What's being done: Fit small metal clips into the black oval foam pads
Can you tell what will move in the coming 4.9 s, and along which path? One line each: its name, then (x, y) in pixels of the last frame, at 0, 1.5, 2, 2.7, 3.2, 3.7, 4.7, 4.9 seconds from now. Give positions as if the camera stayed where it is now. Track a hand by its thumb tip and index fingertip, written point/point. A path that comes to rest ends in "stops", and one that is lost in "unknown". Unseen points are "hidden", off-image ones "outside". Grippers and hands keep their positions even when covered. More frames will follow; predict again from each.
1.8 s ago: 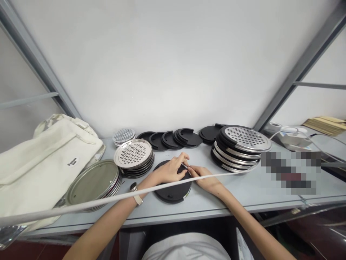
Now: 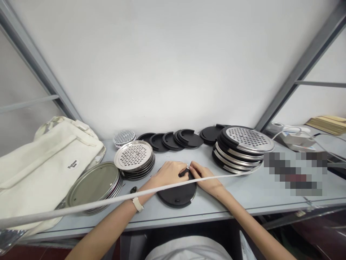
left hand: (187, 174)/(183, 176) (187, 173)/(187, 169) (187, 174)/(188, 170) (187, 173)/(193, 163) stops
right hand: (190, 167)/(193, 174) (190, 169)/(195, 174) (191, 168)/(194, 174) (191, 167)/(191, 172) (190, 166)/(185, 166) (191, 167)/(194, 174) stops

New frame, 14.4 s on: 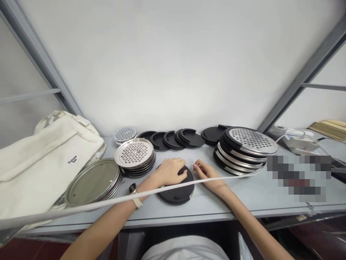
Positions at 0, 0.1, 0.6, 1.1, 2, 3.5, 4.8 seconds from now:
left hand: (187, 171)/(182, 171) (187, 172)/(183, 173) (188, 176)/(184, 176) (189, 176)/(189, 173) (189, 176)/(187, 173) (189, 177)/(188, 175) (190, 177)/(196, 165)
right hand: (193, 166)/(197, 172) (193, 166)/(197, 173) (191, 170)/(195, 178) (191, 171)/(188, 176) (191, 173)/(196, 179) (191, 172)/(192, 177) (192, 172)/(191, 177)

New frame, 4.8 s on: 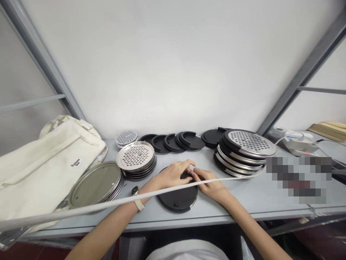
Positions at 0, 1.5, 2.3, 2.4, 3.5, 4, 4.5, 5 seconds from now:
left hand: (191, 179)/(197, 167) (191, 177)/(194, 173) stops

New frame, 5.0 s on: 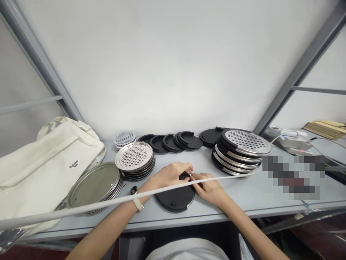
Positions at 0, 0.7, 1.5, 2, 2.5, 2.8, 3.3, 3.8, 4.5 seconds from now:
left hand: (189, 180)/(193, 174) (188, 180)/(192, 174) (188, 180)/(192, 175) (188, 180)/(192, 175) (189, 177)/(192, 174) (187, 171)/(192, 172) stops

